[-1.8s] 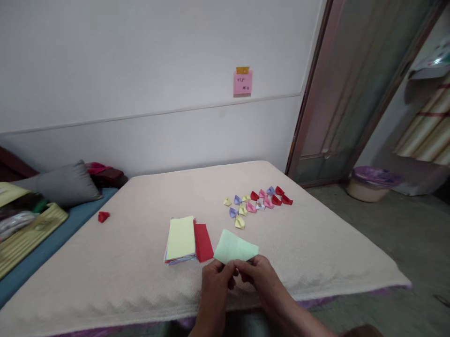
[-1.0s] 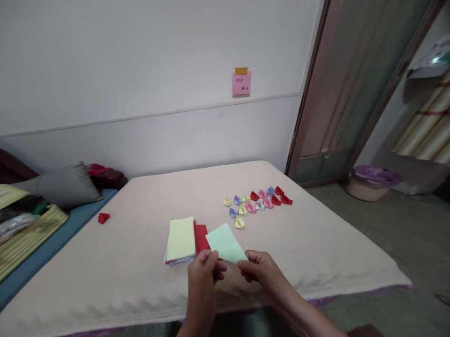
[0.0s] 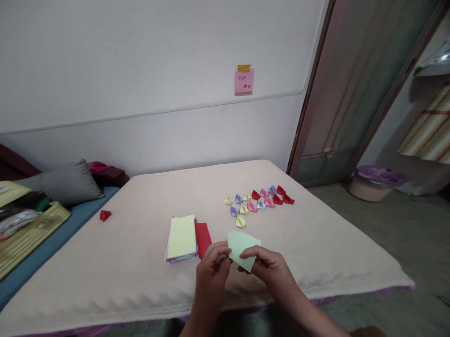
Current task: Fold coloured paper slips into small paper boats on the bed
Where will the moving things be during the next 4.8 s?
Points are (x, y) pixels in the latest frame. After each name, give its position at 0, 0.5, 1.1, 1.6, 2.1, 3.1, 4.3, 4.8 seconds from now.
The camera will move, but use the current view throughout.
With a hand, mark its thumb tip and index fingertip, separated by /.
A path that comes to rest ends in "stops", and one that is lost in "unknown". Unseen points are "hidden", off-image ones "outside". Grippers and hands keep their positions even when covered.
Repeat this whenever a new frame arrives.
light green paper slip: (243, 249) (237, 243) (241, 246) (240, 248) (231, 244) (237, 249) (239, 261) (237, 259)
left hand: (229, 256)/(233, 253) (232, 257)/(225, 248) (238, 262)/(232, 248) (239, 265)/(230, 245) (232, 257)/(219, 240) (240, 261)/(220, 238) (227, 259)/(223, 250) (225, 254)/(217, 255)
right hand: (244, 262)/(242, 259) (242, 259)/(241, 261) (244, 253)/(252, 258) (243, 257)/(250, 254) (246, 249)/(249, 246) (246, 254)/(250, 254) (247, 260)/(247, 253) (247, 258)/(249, 253)

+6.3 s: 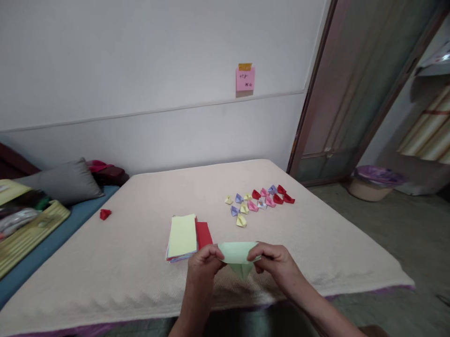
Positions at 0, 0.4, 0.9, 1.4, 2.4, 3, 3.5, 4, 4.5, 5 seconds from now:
light green paper slip: (238, 256) (238, 257) (242, 256) (244, 253) (242, 257) (235, 253) (241, 253) (224, 250) (232, 253) (230, 257)
left hand: (225, 257)/(221, 260) (229, 254)/(219, 248) (237, 260)/(224, 244) (230, 253)/(227, 256) (240, 261)/(240, 257) (222, 247)/(224, 249) (234, 264)/(239, 257) (224, 250)/(219, 249) (236, 260)/(233, 251) (233, 257)/(231, 256)
right hand: (255, 262)/(250, 262) (256, 264)/(249, 267) (246, 258)/(249, 244) (250, 253)/(254, 250) (244, 257)/(251, 252) (252, 248)/(253, 243) (250, 249)/(252, 243) (240, 276)/(237, 252) (244, 261)/(244, 256) (246, 262)/(241, 259)

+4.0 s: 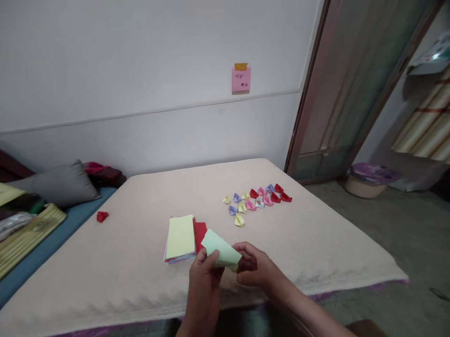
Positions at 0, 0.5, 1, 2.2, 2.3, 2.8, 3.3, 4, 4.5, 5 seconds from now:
light green paper slip: (221, 250) (229, 253) (227, 257) (230, 259) (230, 260) (232, 261) (230, 259) (243, 278) (236, 263) (237, 262)
left hand: (221, 250)/(216, 249) (233, 260)/(230, 251) (230, 257)/(228, 256) (227, 253)/(228, 256) (227, 255)/(228, 258) (234, 258)/(235, 263) (236, 258)/(236, 262) (245, 271)/(241, 275) (230, 262)/(232, 255) (230, 260)/(232, 258)
right hand: (237, 276)/(234, 251) (241, 261)/(241, 256) (243, 261)/(238, 259) (248, 263)/(240, 268) (248, 266)/(243, 272) (241, 258)/(246, 271) (240, 259)/(253, 271) (240, 265)/(241, 265) (240, 257)/(246, 265) (238, 258)/(243, 267)

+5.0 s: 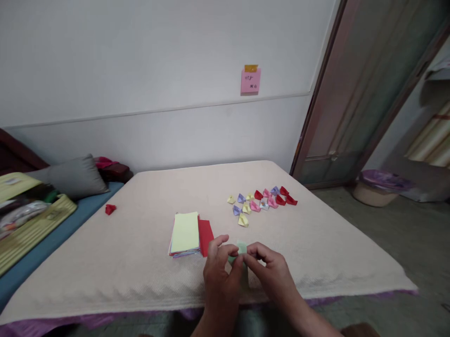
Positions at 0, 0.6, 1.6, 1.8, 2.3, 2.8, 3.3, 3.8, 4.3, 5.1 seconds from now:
light green paper slip: (243, 258) (242, 264) (241, 268) (243, 274) (251, 279) (239, 265) (232, 258) (246, 257) (254, 277) (248, 263)
left hand: (236, 256)/(238, 253) (233, 253)/(239, 254) (239, 253)/(240, 255) (242, 256)/(238, 250) (247, 261)/(245, 271) (233, 249)/(230, 257) (225, 246)/(223, 251) (232, 246)/(237, 267) (242, 257)/(242, 259) (237, 254)/(240, 249)
right hand: (244, 254)/(248, 264) (243, 256)/(244, 263) (243, 258)/(245, 269) (244, 258)/(249, 268) (248, 250)/(254, 261) (242, 255)/(248, 256) (243, 258)/(236, 260) (248, 249)/(249, 253) (244, 263)/(244, 264) (245, 260)/(249, 268)

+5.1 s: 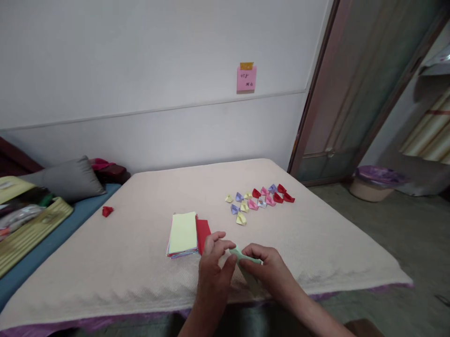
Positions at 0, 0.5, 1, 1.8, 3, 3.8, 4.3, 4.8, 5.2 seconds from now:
light green paper slip: (245, 262) (243, 256) (237, 253) (234, 253) (231, 252) (243, 253) (236, 252) (234, 251) (233, 254)
left hand: (233, 254)/(237, 248) (234, 253)/(237, 259) (231, 248)/(226, 242) (232, 254)/(233, 258) (229, 255)/(226, 252) (232, 253)/(236, 258) (232, 252)/(231, 254) (234, 254)/(230, 261) (234, 256)/(230, 264)
right hand: (242, 260)/(246, 267) (243, 256)/(243, 263) (243, 256)/(241, 263) (245, 258)/(241, 265) (242, 260)/(233, 254) (245, 254)/(241, 252) (242, 255)/(234, 257) (243, 258)/(235, 260) (243, 262)/(235, 265)

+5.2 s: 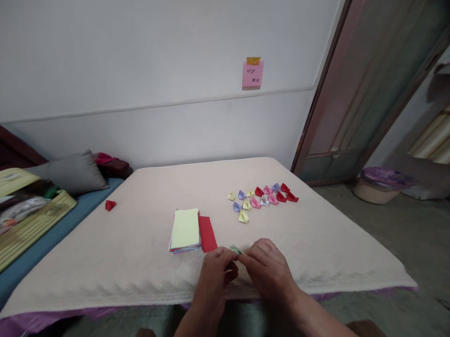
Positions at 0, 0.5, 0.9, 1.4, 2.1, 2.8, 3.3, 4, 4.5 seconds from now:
light green paper slip: (236, 251) (235, 255) (234, 254) (244, 251) (255, 261) (245, 267) (244, 270) (239, 264) (240, 257)
left hand: (237, 253)/(234, 261) (235, 256)/(232, 263) (232, 255)/(230, 262) (244, 255)/(240, 253) (237, 255)/(236, 239) (236, 256)/(235, 260) (231, 241)/(228, 239) (235, 247)/(232, 249) (237, 253)/(235, 248)
right hand: (247, 259)/(238, 261) (246, 259)/(240, 262) (245, 261)/(238, 264) (244, 254)/(247, 250) (251, 255)/(250, 247) (245, 254)/(244, 258) (240, 265)/(241, 262) (241, 263)/(236, 253) (241, 258)/(240, 258)

